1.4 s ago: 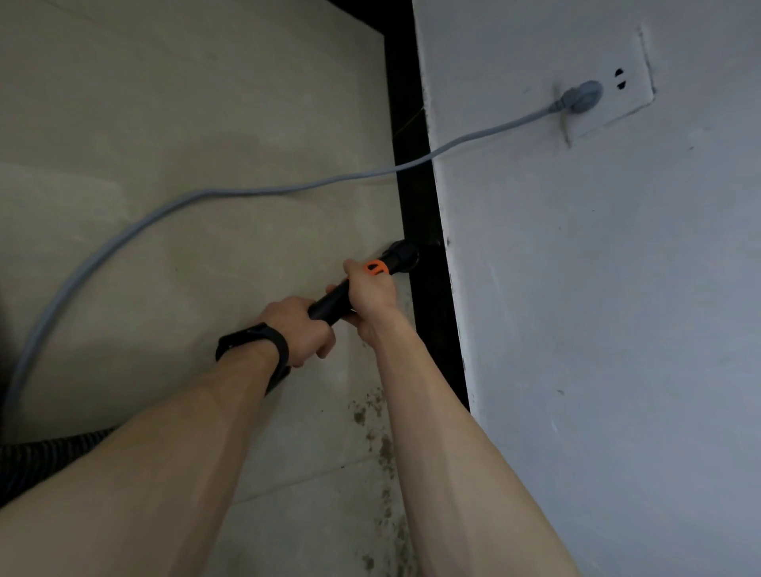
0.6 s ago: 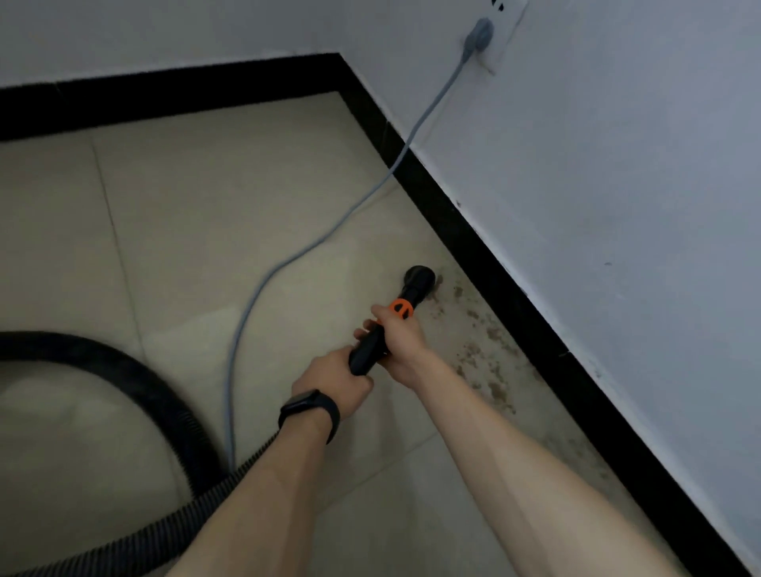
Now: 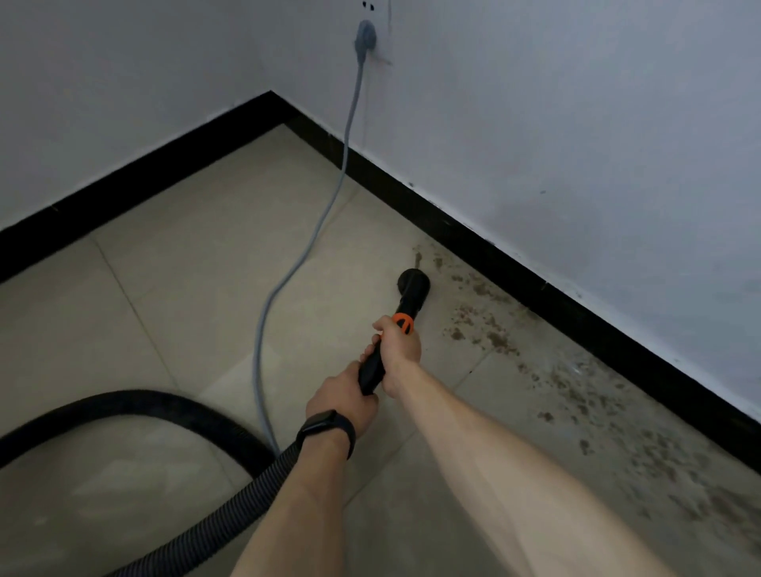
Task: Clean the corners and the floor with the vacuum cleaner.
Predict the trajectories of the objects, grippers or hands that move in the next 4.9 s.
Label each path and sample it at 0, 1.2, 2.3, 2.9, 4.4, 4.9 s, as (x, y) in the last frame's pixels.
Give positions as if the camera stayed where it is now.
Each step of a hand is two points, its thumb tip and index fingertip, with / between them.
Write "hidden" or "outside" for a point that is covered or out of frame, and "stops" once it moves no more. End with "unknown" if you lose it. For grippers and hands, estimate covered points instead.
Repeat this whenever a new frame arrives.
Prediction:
black vacuum hose with orange-collared handle and brush nozzle: (372, 369) (385, 320) (365, 351) (331, 451) (291, 447) (318, 457)
left hand: (366, 390)/(365, 374) (396, 344)/(391, 339) (372, 382)/(369, 376) (332, 475)/(322, 470) (295, 470)/(279, 470) (311, 479)/(297, 474)
right hand: (371, 332)/(377, 332) (384, 274)/(401, 279) (376, 305)/(392, 310) (349, 398)/(357, 401) (304, 389)/(313, 391) (341, 410)/(347, 413)

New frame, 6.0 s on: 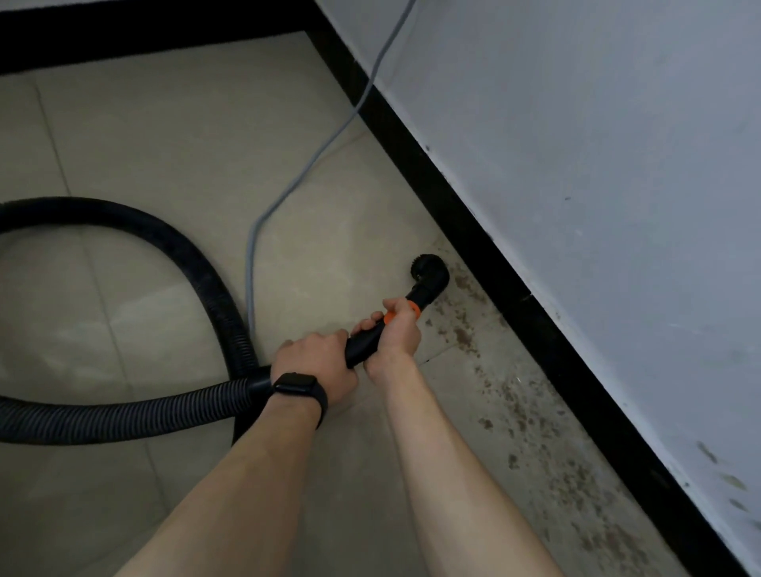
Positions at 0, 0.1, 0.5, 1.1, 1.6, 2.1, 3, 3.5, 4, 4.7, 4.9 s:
black vacuum hose with orange-collared handle and brush nozzle: (363, 345) (361, 338) (360, 311) (360, 281) (335, 305) (287, 392) (332, 411) (305, 413) (309, 397) (343, 373) (348, 364)
left hand: (346, 359)/(343, 349) (347, 354)/(344, 346) (346, 322)/(339, 316) (342, 291)/(343, 290) (320, 325)/(313, 319) (266, 409)/(260, 401) (322, 423)/(307, 415) (292, 433)/(286, 421) (300, 412)/(290, 406) (325, 386)/(318, 378) (333, 376)/(322, 368)
right hand: (373, 307)/(380, 313) (372, 302)/(379, 304) (375, 275)/(378, 276) (379, 246)/(384, 250) (353, 264)/(363, 271) (324, 358)/(335, 362) (375, 377)/(385, 385) (345, 375)/(353, 377) (349, 359)/(356, 359) (373, 336)/(379, 338) (375, 328)/(383, 329)

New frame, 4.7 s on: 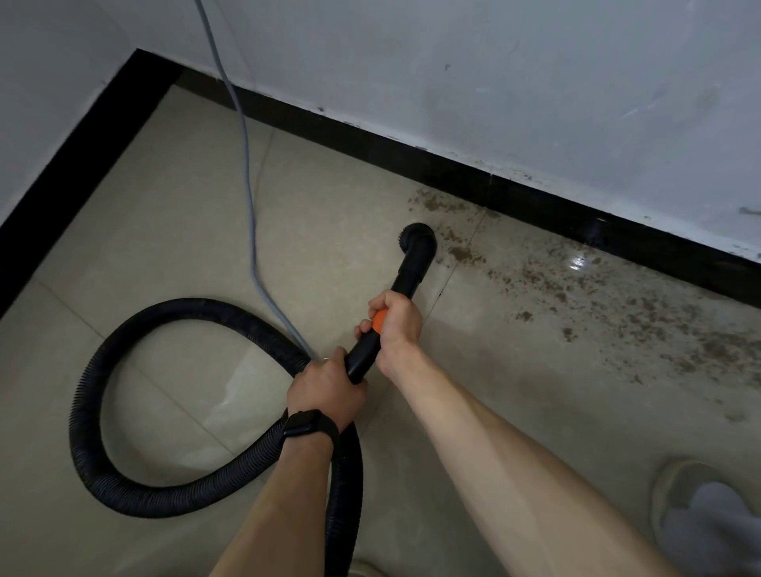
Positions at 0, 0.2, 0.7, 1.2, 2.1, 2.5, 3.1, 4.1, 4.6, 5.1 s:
black vacuum hose with orange-collared handle and brush nozzle: (363, 355) (363, 345) (363, 309) (354, 288) (366, 347) (381, 402) (389, 399) (394, 348) (386, 322) (384, 307)
left hand: (358, 373)/(347, 370) (359, 361)/(346, 360) (362, 325)/(346, 325) (360, 294)/(340, 302) (379, 382)/(359, 378) (386, 450)/(367, 418) (392, 436)/(368, 426) (394, 374)/(380, 368) (383, 348)/(359, 343) (374, 332)/(364, 330)
right hand: (366, 311)/(373, 309) (365, 302)/(372, 300) (363, 268)/(369, 265) (361, 242)/(367, 241) (361, 297)/(370, 294) (379, 358)/(390, 359) (385, 360)/(395, 353) (386, 314)/(394, 312) (399, 269)/(406, 267) (393, 258)/(398, 255)

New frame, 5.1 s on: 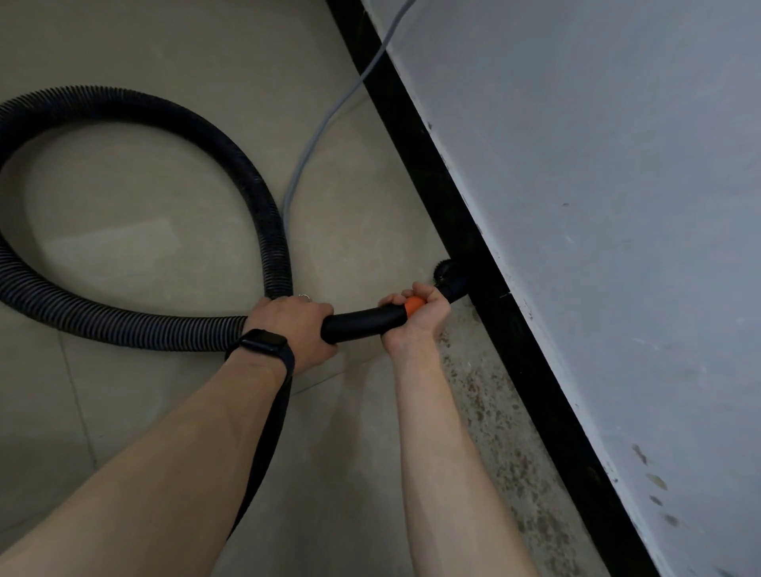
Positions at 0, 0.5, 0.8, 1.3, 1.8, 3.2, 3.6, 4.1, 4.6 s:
black vacuum hose with orange-collared handle and brush nozzle: (364, 322) (349, 289) (348, 310) (314, 345) (271, 365) (365, 353) (372, 346) (358, 317) (354, 336)
left hand: (337, 336)/(327, 327) (332, 318)/(320, 313) (329, 339)/(316, 331) (284, 377)/(279, 367) (224, 379)/(222, 374) (323, 363)/(320, 349) (336, 364)/(334, 355) (329, 344)/(326, 341) (320, 366)/(317, 360)
right hand: (404, 290)/(412, 292) (380, 244)/(387, 244) (390, 270)/(397, 273) (363, 306)/(374, 310) (334, 335)/(340, 344) (418, 322)/(422, 327) (418, 316)/(424, 322) (402, 285)/(408, 288) (398, 298)/(403, 301)

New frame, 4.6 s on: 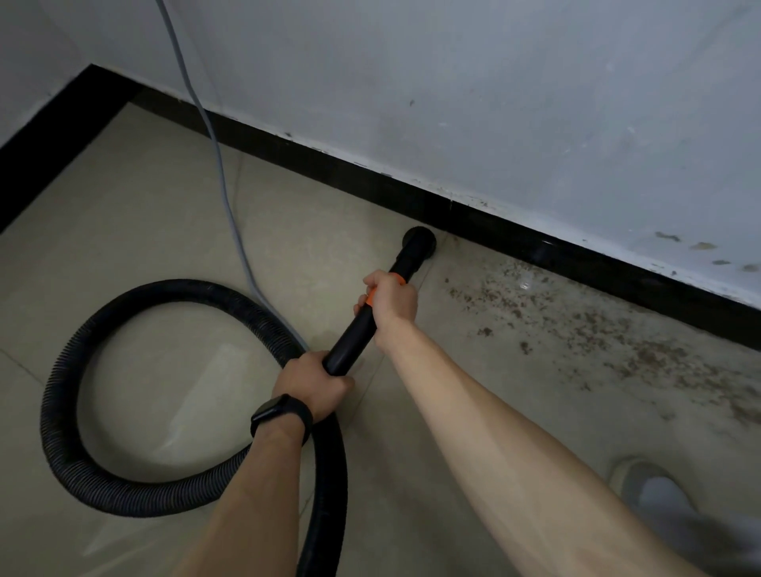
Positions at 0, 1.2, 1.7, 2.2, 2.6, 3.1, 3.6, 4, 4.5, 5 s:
black vacuum hose with orange-collared handle and brush nozzle: (352, 341) (340, 389) (356, 358) (376, 336) (377, 333) (357, 327) (338, 328) (342, 359) (376, 346) (369, 371)
left hand: (344, 383)/(340, 381) (310, 418)/(304, 413) (324, 388)/(319, 378) (346, 361)/(343, 353) (350, 362)/(347, 354) (339, 361)/(339, 352) (339, 372)/(332, 367) (335, 400)/(328, 394) (361, 376)/(358, 368) (361, 410)/(354, 398)
right hand: (362, 287)/(369, 284) (371, 345)/(378, 343) (384, 315)/(392, 313) (401, 292)/(408, 290) (398, 289)/(403, 287) (373, 281)/(378, 279) (332, 278)/(337, 277) (347, 303)/(353, 314) (387, 293)/(394, 300) (379, 319)/(386, 323)

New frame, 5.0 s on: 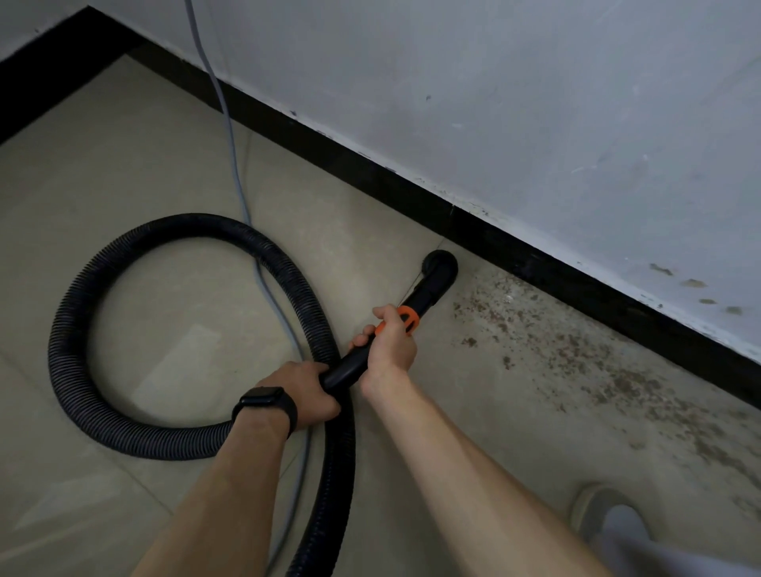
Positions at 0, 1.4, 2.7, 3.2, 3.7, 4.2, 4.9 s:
black vacuum hose with orange-collared handle and brush nozzle: (348, 369) (317, 391) (316, 386) (334, 386) (351, 364) (379, 336) (342, 326)
left hand: (334, 408)/(329, 395) (279, 421)/(278, 413) (277, 417)/(272, 409) (304, 413)/(294, 406) (326, 392)/(320, 369) (347, 360)/(346, 340) (319, 352)/(315, 340)
right hand: (365, 316)/(371, 322) (358, 342)/(365, 344) (367, 341)/(368, 346) (378, 341)/(383, 344) (392, 316)/(399, 318) (418, 294)/(421, 297) (368, 277)/(371, 281)

